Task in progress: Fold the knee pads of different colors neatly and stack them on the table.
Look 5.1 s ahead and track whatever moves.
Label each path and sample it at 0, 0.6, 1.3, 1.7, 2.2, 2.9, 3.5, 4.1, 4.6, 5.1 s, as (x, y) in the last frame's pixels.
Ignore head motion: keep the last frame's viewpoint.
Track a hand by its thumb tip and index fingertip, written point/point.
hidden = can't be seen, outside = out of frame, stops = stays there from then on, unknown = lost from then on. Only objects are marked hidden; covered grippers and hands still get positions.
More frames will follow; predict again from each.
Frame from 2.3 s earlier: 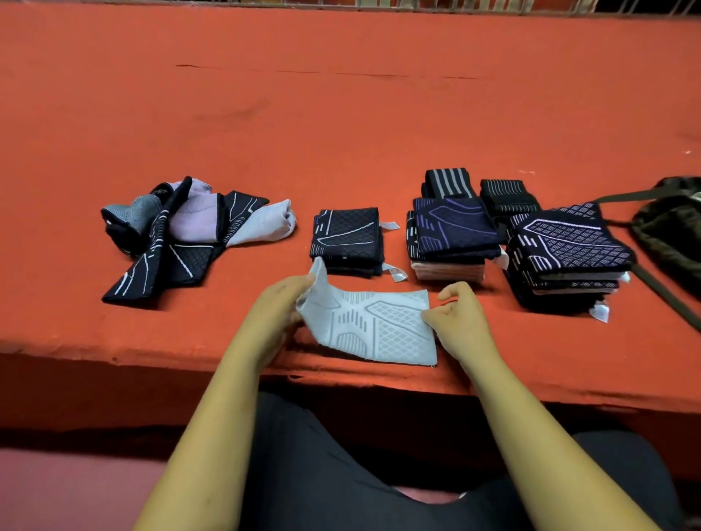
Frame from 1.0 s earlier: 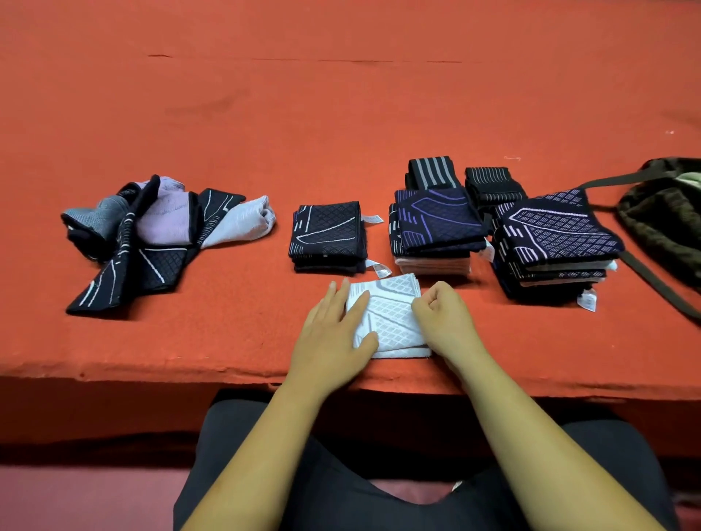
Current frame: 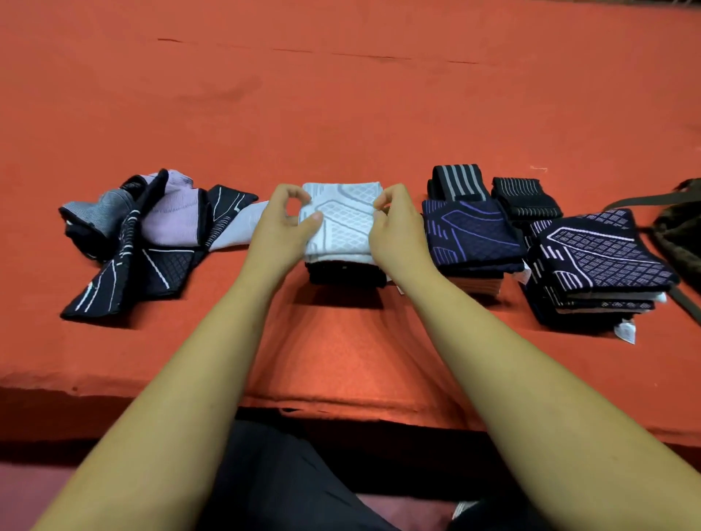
pink knee pad: (241, 227) (241, 227) (239, 207) (273, 277) (314, 310) (334, 328) (325, 331) (317, 338) (346, 316) (358, 319)
left hand: (318, 216)/(310, 206) (308, 228)/(313, 221) (219, 202)/(219, 213) (246, 239)/(246, 257) (286, 285)/(306, 299) (310, 321)/(323, 311) (333, 334)/(314, 340) (294, 337)/(314, 322) (298, 303)/(307, 304) (336, 311)/(314, 308)
right hand: (385, 217)/(377, 205) (383, 222)/(377, 205) (258, 211)/(263, 196) (310, 246)/(325, 241) (310, 328)/(322, 307) (361, 325)/(350, 324) (341, 324)/(336, 332) (330, 343)/(330, 350) (386, 307)/(366, 299) (393, 302)/(390, 316)

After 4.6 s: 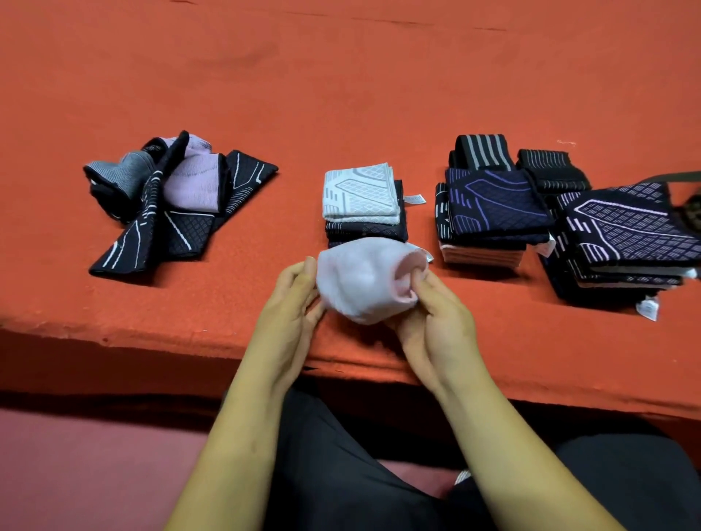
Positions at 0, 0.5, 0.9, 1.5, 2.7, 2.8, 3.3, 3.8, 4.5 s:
pink knee pad: (368, 279) (381, 282) (363, 286) (352, 309) (382, 276) (382, 272) (380, 281) (390, 302) (393, 307)
left hand: (321, 264)/(328, 268) (359, 273)/(336, 270) (348, 288)/(370, 282) (333, 266)/(354, 283) (288, 283)/(293, 265) (284, 278)/(288, 266) (322, 274)/(313, 289) (321, 288)/(313, 298) (334, 263)/(318, 284)
right hand: (407, 272)/(388, 264) (415, 268)/(412, 280) (390, 289)/(378, 284) (392, 276)/(353, 284) (486, 257)/(471, 264) (485, 257)/(470, 265) (441, 281)/(438, 270) (458, 291)/(447, 281) (472, 266)/(463, 282)

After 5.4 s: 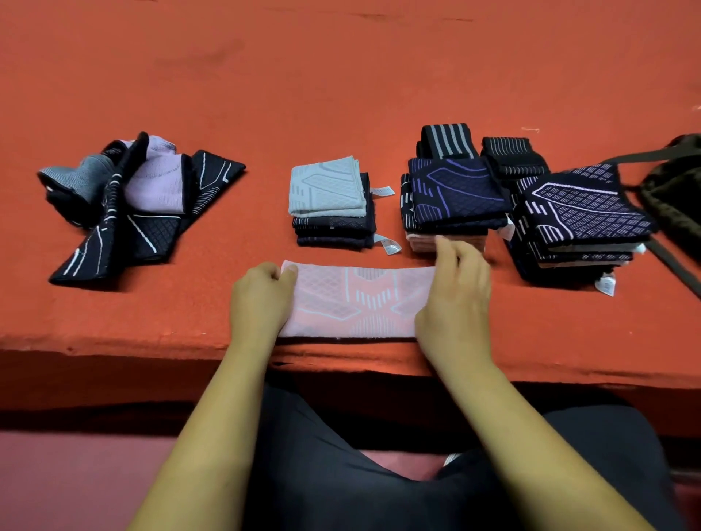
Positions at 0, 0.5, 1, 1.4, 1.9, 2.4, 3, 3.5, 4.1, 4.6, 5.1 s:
pink knee pad: (361, 301) (364, 302) (401, 299) (417, 301) (419, 301) (413, 294) (332, 170) (320, 181) (326, 182) stops
black knee pad with white lines: (101, 220) (101, 220) (101, 220) (101, 220) (101, 220) (101, 220) (101, 220) (101, 220) (83, 211) (210, 242) (344, 284)
left hand: (288, 263)/(275, 293) (291, 267)/(286, 287) (382, 301)/(389, 282) (399, 308)/(397, 276) (402, 308)/(402, 276) (400, 307)/(397, 270) (301, 186)/(298, 163) (286, 193)/(289, 185) (108, 249)/(97, 218) (209, 240)/(174, 234) (284, 277)/(292, 266)
right hand: (444, 301)/(442, 242) (399, 306)/(404, 270) (418, 269)/(409, 299) (446, 303)/(456, 300) (461, 293)/(464, 299) (431, 260)/(433, 274) (361, 152)/(365, 157) (361, 170)/(365, 148) (191, 234)/(204, 243) (225, 228)/(215, 230) (402, 267)/(378, 255)

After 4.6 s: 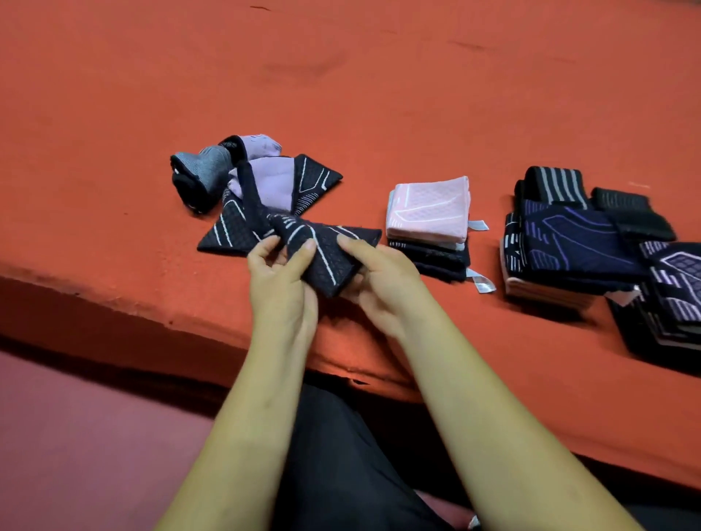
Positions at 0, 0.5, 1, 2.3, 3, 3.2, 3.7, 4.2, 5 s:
black knee pad with white lines: (318, 250) (447, 321) (478, 341) (503, 341) (496, 348) (497, 349) (511, 348) (461, 236) (429, 211)
left hand: (316, 247)/(285, 236) (382, 298)/(392, 289) (438, 335)/(438, 291) (476, 341)/(472, 293) (477, 339)/(472, 300) (471, 333)/(473, 297) (502, 334)/(508, 306) (439, 220)/(429, 210) (316, 202)/(314, 203)
right hand: (338, 240)/(326, 239) (513, 315)/(485, 296) (528, 337)/(534, 334) (528, 337)/(536, 348) (528, 346)/(539, 334) (527, 344)/(529, 335) (532, 351)/(516, 341) (501, 213)/(505, 213) (409, 170)/(409, 173)

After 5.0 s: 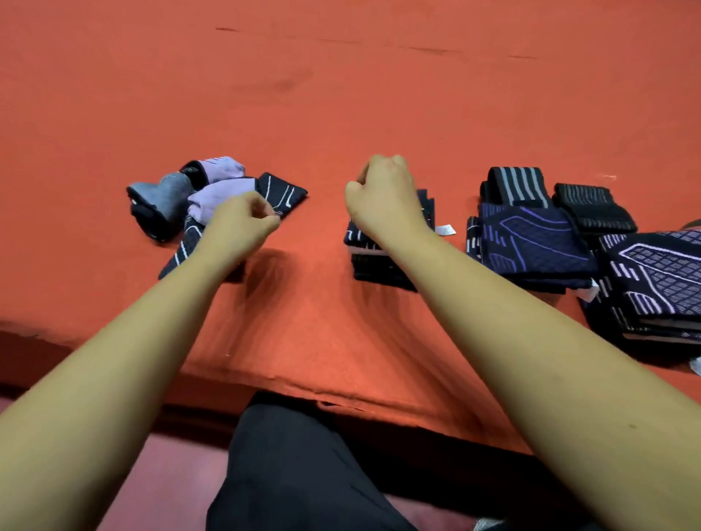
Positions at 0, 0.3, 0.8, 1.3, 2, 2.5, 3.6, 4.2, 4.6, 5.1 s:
black knee pad with white lines: (184, 252) (184, 252) (232, 246) (312, 239) (412, 342) (458, 356) (484, 355) (551, 270) (537, 237) (532, 246)
left hand: (275, 221)/(273, 222) (188, 254)/(166, 248) (235, 248)/(241, 247) (276, 258)/(286, 248) (329, 308)/(345, 298) (433, 357)/(440, 315) (451, 328)/(432, 295) (495, 231)/(479, 215) (495, 234)/(488, 212) (414, 191)/(419, 189)
right hand: (361, 184)/(363, 185) (259, 250)/(266, 247) (254, 244)/(264, 253) (322, 202)/(319, 200) (494, 314)/(485, 332) (490, 348)/(474, 346) (514, 344)/(525, 329) (575, 242)/(583, 236) (563, 223)/(550, 218) (501, 179)/(480, 172)

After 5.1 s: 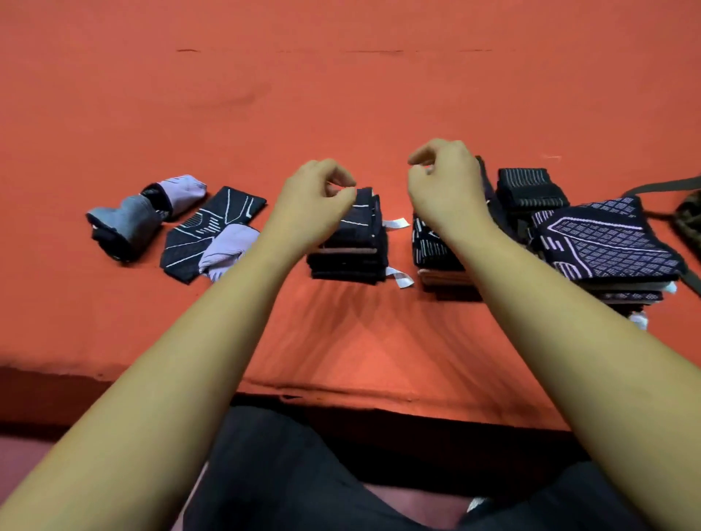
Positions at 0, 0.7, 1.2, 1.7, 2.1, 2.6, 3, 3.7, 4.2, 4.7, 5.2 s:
black and lilac knee pad: (228, 251) (245, 255) (279, 272) (287, 291) (287, 295) (286, 308) (302, 322) (323, 296) (342, 295) (348, 285) (350, 289)
left hand: (347, 190)/(352, 187) (223, 274)/(228, 265) (252, 314)/(265, 308) (265, 280)/(274, 308) (269, 300)/(274, 311) (270, 299)/(265, 301) (278, 287)/(282, 290) (216, 282)/(215, 284) (311, 308)/(316, 297) (314, 291)/(320, 278) (270, 282)/(281, 279)
right hand: (424, 170)/(408, 166) (255, 267)/(258, 269) (275, 249)/(277, 264) (272, 312)/(276, 304) (288, 302)/(284, 310) (279, 301)/(288, 292) (308, 289)/(312, 292) (429, 299)/(429, 311) (366, 305)/(396, 317) (398, 289)/(422, 294) (444, 278)/(439, 272)

